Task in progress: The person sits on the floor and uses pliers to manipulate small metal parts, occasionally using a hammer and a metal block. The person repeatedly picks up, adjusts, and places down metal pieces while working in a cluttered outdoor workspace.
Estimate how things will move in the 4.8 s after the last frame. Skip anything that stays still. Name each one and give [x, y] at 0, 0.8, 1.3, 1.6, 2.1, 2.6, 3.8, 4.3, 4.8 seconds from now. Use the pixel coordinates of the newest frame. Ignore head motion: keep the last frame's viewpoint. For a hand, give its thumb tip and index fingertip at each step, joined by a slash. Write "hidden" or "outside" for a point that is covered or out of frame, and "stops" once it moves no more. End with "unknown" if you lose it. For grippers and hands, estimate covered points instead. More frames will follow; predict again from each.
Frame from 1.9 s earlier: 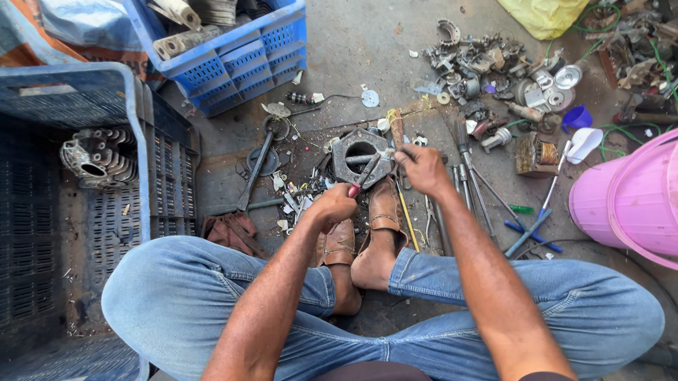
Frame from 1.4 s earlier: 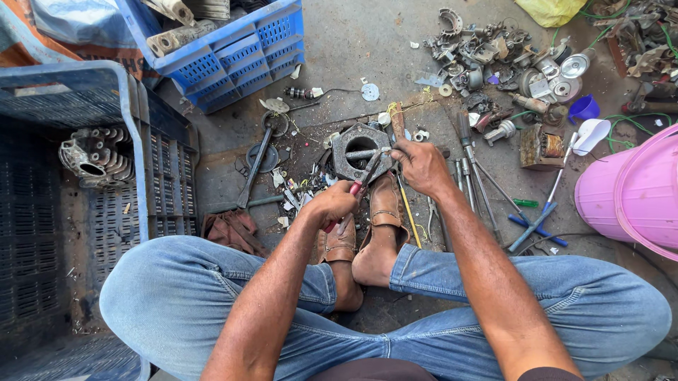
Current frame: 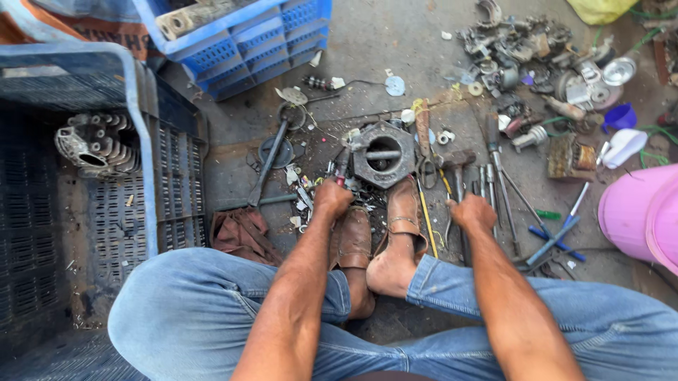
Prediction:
red-handled pliers: [342, 169] [344, 172] [344, 170] [344, 170] [345, 170] [351, 169] [397, 197] [406, 201] [400, 192]
hammer: [460, 185] [380, 159] [377, 167] [399, 160] [426, 174] [454, 177] stops
small metal and white plastic part: [353, 138] [349, 139] [352, 136] [354, 139] [355, 138] [357, 137] [432, 175] [438, 178] [433, 167]
left hand: [347, 192]/[340, 186] [348, 193]/[340, 188] [347, 194]/[340, 189] [348, 195]/[340, 190] [346, 196]/[339, 188] [351, 189]/[347, 183] [393, 224]/[391, 209] [399, 218]/[399, 207] [394, 211]/[392, 201]
right hand: [442, 200]/[466, 200] [386, 180]/[406, 174] [386, 180]/[403, 184] [404, 174]/[417, 182] [420, 169]/[421, 190] [396, 169]/[408, 149] [441, 186]/[443, 179] [449, 176]/[438, 183] [443, 178]/[434, 173]

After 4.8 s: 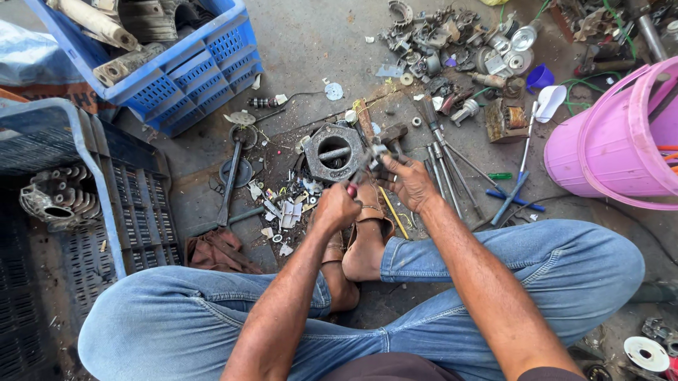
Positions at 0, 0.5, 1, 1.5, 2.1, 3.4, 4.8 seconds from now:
red-handled pliers: [356, 182] [263, 119] [215, 139] [211, 144] [216, 147] stops
small metal and white plastic part: [378, 151] [285, 43] [239, 74] [237, 77] [243, 76] [239, 79] [245, 84]
handful of small metal bits: hidden hidden hidden hidden hidden [346, 197] [370, 181]
left hand: [354, 200]/[352, 192] [295, 156]/[277, 162] [253, 175]/[237, 172] [246, 177]/[234, 169] [251, 179]/[236, 173] [256, 180]/[235, 180] [254, 184]/[242, 181]
right hand: [387, 158]/[380, 157] [356, 175]/[359, 173] [340, 207]/[338, 204] [346, 210]/[344, 198] [346, 211]/[339, 207] [342, 206]/[340, 199] [376, 171]/[364, 166]

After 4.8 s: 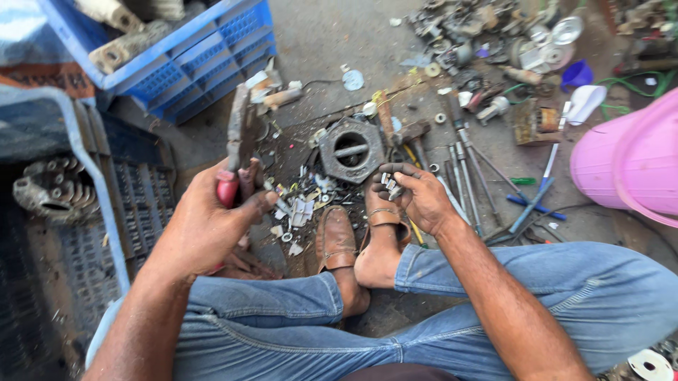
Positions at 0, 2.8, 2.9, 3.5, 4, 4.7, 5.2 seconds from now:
red-handled pliers: [235, 159] hidden [271, 201] [320, 205] [329, 214] [329, 223] [329, 240]
small metal and white plastic part: [266, 86] hidden hidden [370, 171] [373, 173] [374, 181] [371, 186]
handful of small metal bits: [390, 186] outside hidden hidden hidden hidden hidden
left hand: [273, 200]/[259, 195] [279, 209]/[265, 209] [285, 221]/[272, 221] [321, 238]/[308, 223] [334, 249]/[323, 233] [333, 255]/[325, 245] [347, 274]/[335, 266]
right hand: [397, 175]/[385, 169] outside outside [390, 193]/[383, 184] [399, 185]/[390, 184] [381, 202]/[372, 206] [382, 202]/[382, 204]

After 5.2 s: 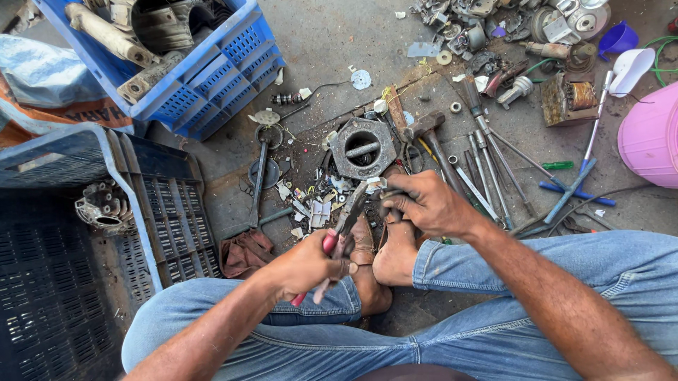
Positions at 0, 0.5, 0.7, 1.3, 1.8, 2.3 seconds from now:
red-handled pliers: [338, 238] [319, 220] [280, 198] [273, 196] [291, 202] [339, 233]
small metal and white plastic part: [375, 184] [343, 152] [290, 119] [279, 111] [312, 131] [382, 184]
left hand: [356, 270]/[345, 263] [345, 245]/[336, 232] [315, 218]/[306, 205] [306, 212]/[296, 208] [320, 224]/[309, 218] [339, 263]/[344, 250]
right hand: [386, 199]/[387, 202] [402, 195]/[392, 186] [420, 210]/[409, 198] [401, 218]/[392, 210] [390, 192]/[386, 176] [392, 197]/[381, 166]

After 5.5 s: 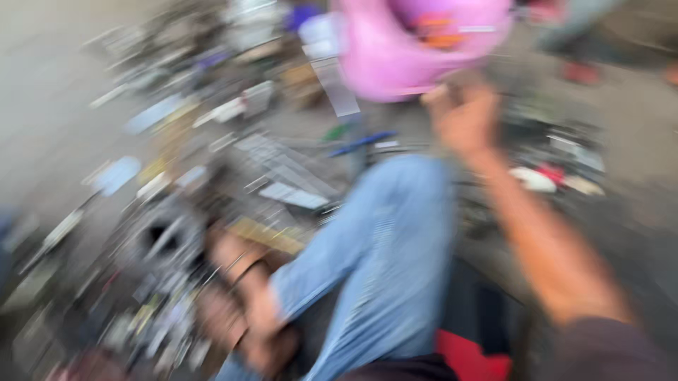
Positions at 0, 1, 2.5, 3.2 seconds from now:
handful of small metal bits: hidden hidden [68, 355] outside
right hand: [436, 97]/[443, 89] [264, 132]/[270, 122] [88, 358]/[71, 337] [50, 380]/[32, 377]

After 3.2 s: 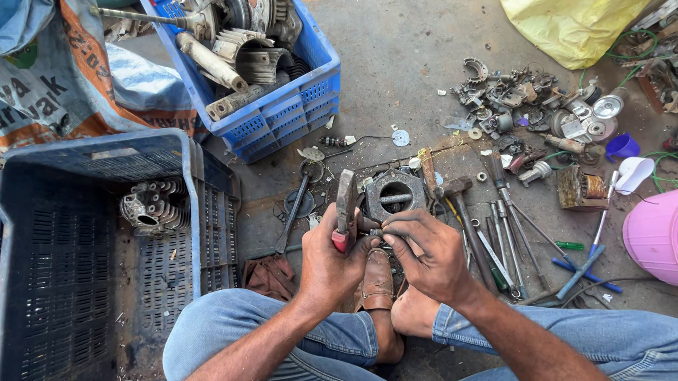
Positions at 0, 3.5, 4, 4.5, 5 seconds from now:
red-handled pliers: [344, 222] hidden hidden hidden [326, 210]

